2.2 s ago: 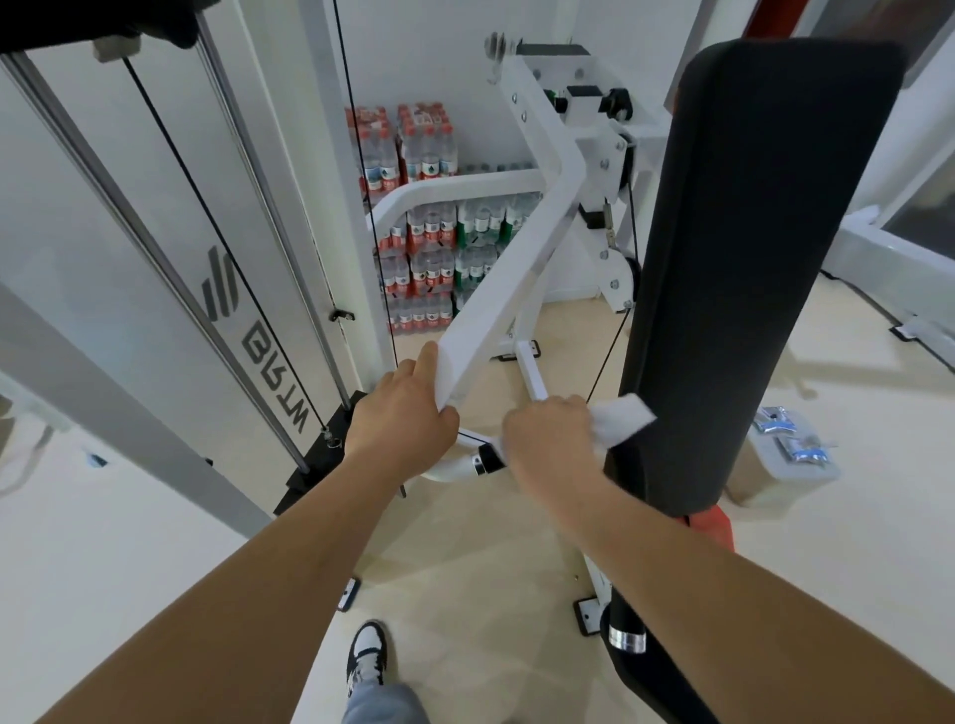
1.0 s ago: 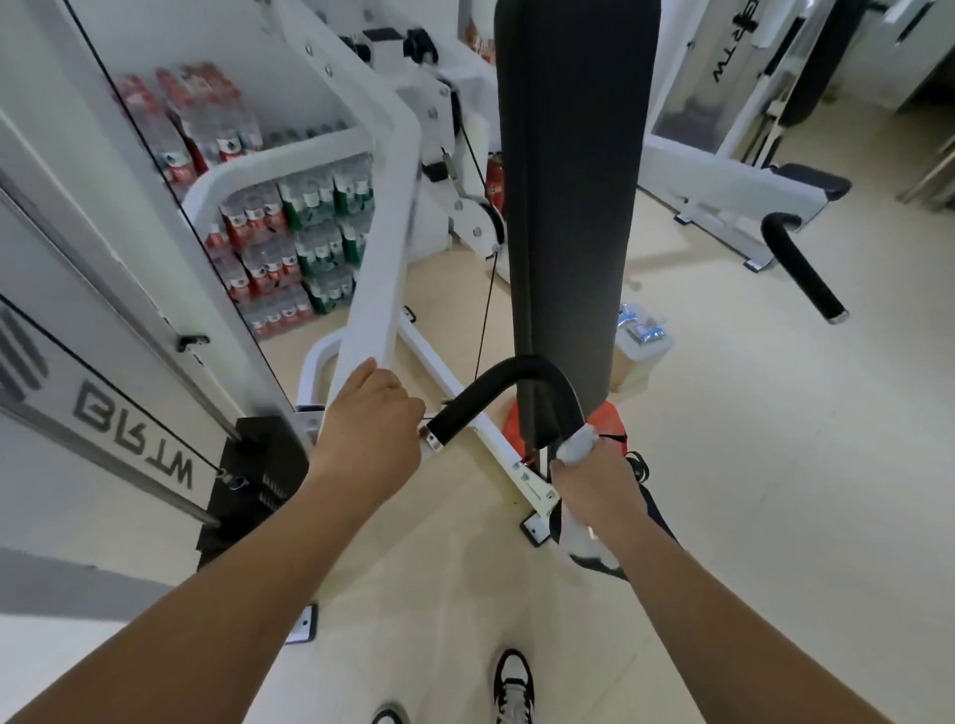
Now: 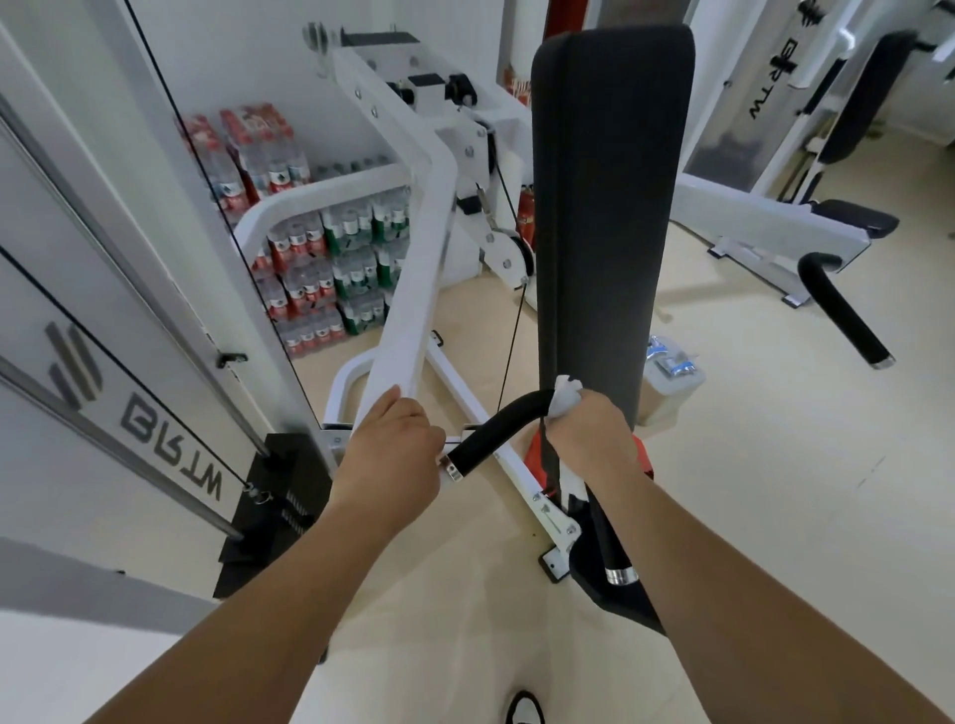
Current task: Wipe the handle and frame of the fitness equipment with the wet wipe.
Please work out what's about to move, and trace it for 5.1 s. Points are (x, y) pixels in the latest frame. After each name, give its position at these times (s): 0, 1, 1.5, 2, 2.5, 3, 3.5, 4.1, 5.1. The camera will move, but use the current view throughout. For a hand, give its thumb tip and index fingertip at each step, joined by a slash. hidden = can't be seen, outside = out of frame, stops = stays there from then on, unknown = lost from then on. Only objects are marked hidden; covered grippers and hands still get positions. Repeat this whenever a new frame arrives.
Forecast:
white wet wipe: (564, 399) (600, 499) (543, 398) (524, 415) (577, 421) (558, 421) (472, 459) (450, 481) (484, 445)
left hand: (413, 455)/(432, 459) (417, 453)/(429, 460) (422, 459)/(434, 458) (405, 448)/(423, 442) (402, 460)/(421, 449) (405, 458)/(420, 447) (406, 457)/(424, 448) (411, 456)/(427, 450) (399, 446)/(406, 415)
right hand: (557, 412)/(558, 417) (589, 510)/(595, 524) (544, 412)/(546, 397) (479, 474)/(466, 475) (555, 432)/(568, 445) (545, 434)/(566, 398) (501, 496)/(462, 435) (472, 480)/(484, 466) (503, 441)/(498, 425)

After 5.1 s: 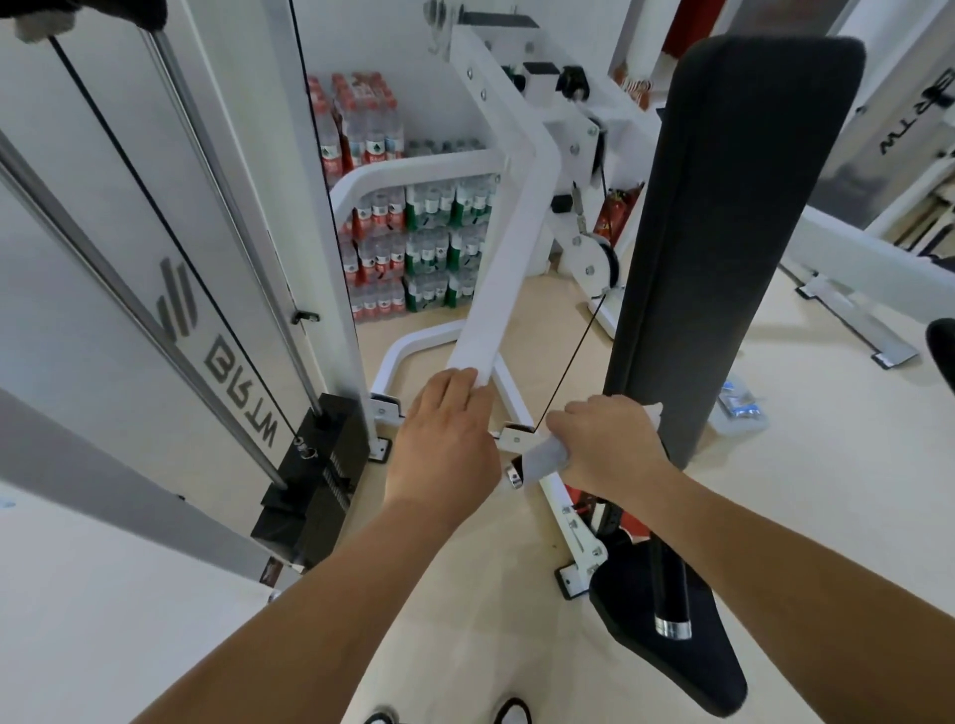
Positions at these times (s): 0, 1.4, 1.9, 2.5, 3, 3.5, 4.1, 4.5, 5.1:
white wet wipe: (546, 457) (569, 445) (572, 422) (664, 527) (657, 506) (644, 439) (659, 511) (661, 523) (663, 542)
left hand: (466, 441)/(477, 411) (465, 442)/(480, 415) (469, 432)/(483, 408) (463, 443)/(478, 418) (462, 446)/(480, 416) (464, 452)/(489, 423) (464, 450)/(487, 422) (465, 443)/(486, 422) (533, 532)/(570, 514)
right hand: (566, 456)/(564, 440) (594, 476)/(592, 428) (574, 472)/(582, 440) (617, 555)/(636, 570) (635, 517)/(649, 535) (606, 464)/(628, 461) (642, 512)/(659, 520) (607, 436)/(595, 427) (633, 533)/(653, 564)

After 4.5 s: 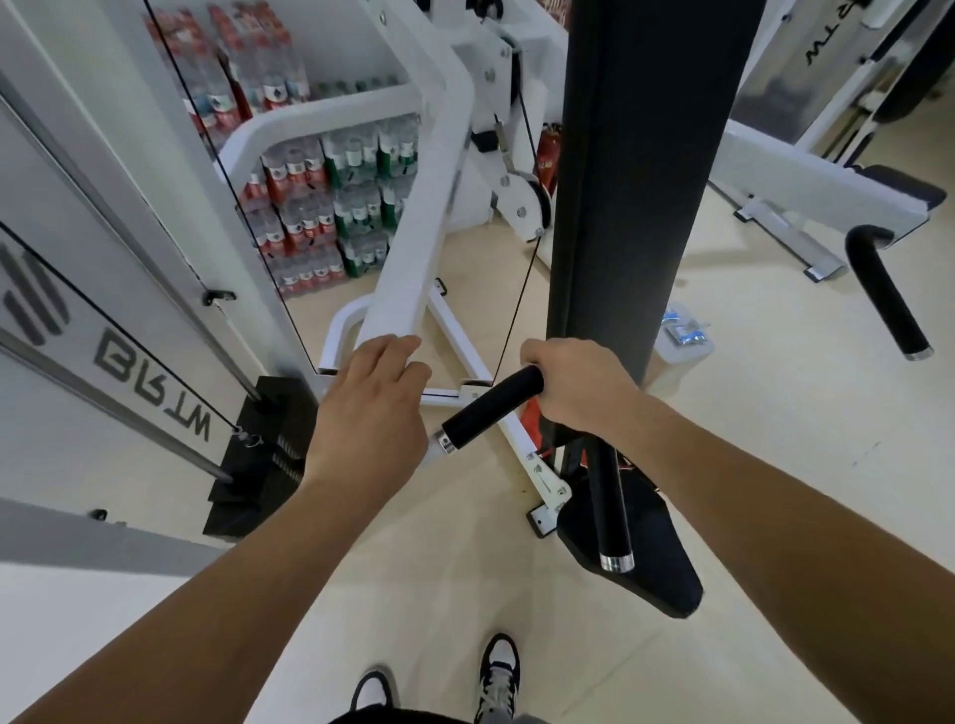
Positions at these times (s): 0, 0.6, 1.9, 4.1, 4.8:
white wet wipe: (600, 465) (604, 483) (865, 616) (655, 560) (648, 550)
left hand: (390, 414)/(412, 389) (468, 496)/(504, 472) (889, 580)/(879, 578) unknown
right hand: (542, 386)/(529, 378) (574, 479)/(595, 506) (920, 574)/(856, 580) (665, 561)/(654, 557) (682, 565)/(671, 566)

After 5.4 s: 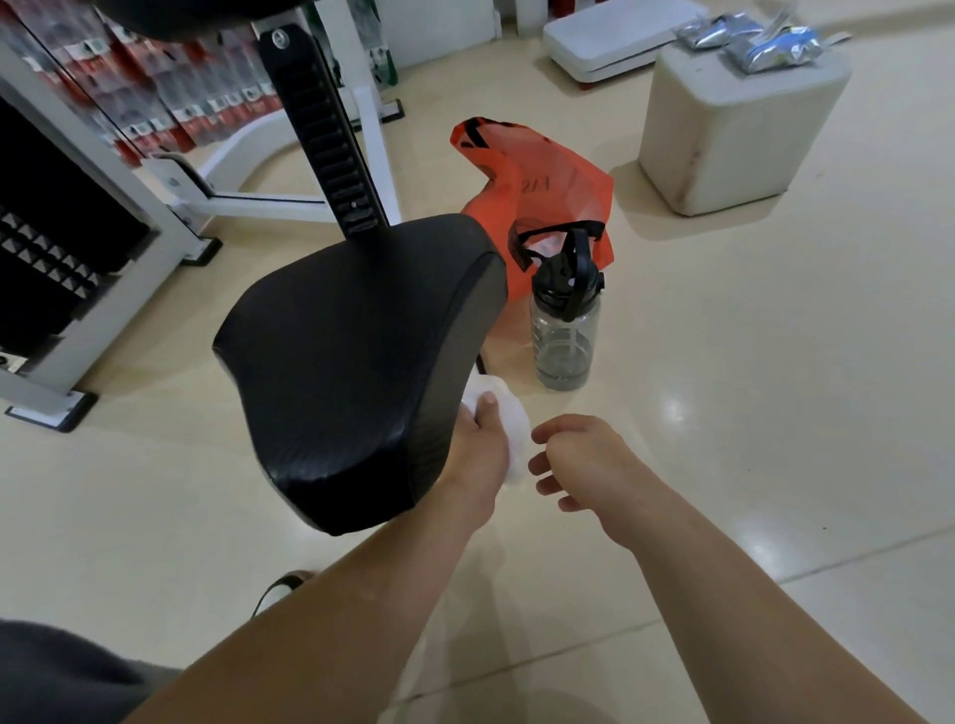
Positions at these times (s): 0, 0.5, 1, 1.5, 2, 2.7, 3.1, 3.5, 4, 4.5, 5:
white wet wipe: (503, 418) (502, 419) (502, 424) (499, 441) (498, 441) (504, 444) (494, 415) (501, 420) (496, 414) (543, 505) (836, 498)
left hand: (483, 392)/(470, 401) (477, 374)/(468, 391) (486, 403)/(491, 420) (506, 449)/(514, 466) (516, 449)/(530, 465) (501, 410)/(512, 425) (495, 411)/(500, 440) (487, 387)/(484, 403) (477, 368)/(479, 383) (559, 480)/(558, 507) (950, 503)/(864, 493)
right hand: (562, 455)/(535, 454) (577, 458)/(549, 454) (560, 449)/(543, 450) (548, 447)/(534, 454) (547, 442)/(538, 449) (553, 449)/(537, 455) (560, 440)/(562, 442) (558, 454)/(553, 455) (557, 457)/(543, 458) (592, 408)/(585, 411) outside

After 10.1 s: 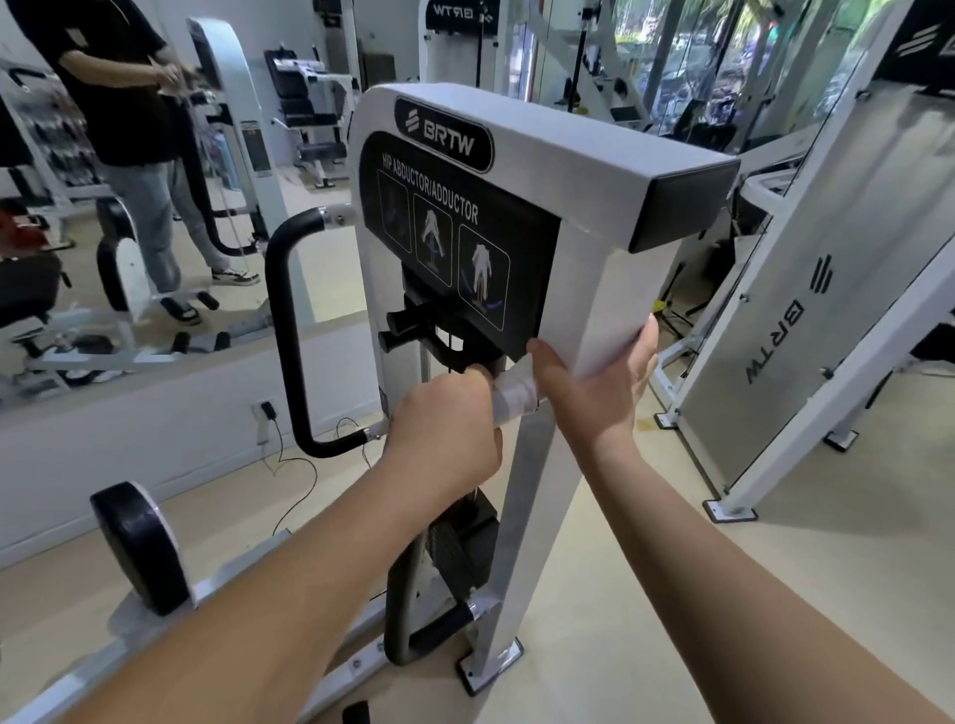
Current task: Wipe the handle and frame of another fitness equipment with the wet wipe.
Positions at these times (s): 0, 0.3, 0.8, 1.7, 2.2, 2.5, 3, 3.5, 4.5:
white wet wipe: (512, 394) (493, 412) (506, 396) (490, 407) (493, 407) (478, 422) (505, 392) (478, 405) (504, 396)
left hand: (472, 419)/(470, 404) (484, 466)/(478, 466) (477, 431)/(471, 421) (482, 468)/(472, 457) (475, 425)/(459, 411) (456, 363)/(454, 388) (515, 404)/(481, 394) (512, 454)/(478, 446) (459, 430)/(472, 415)

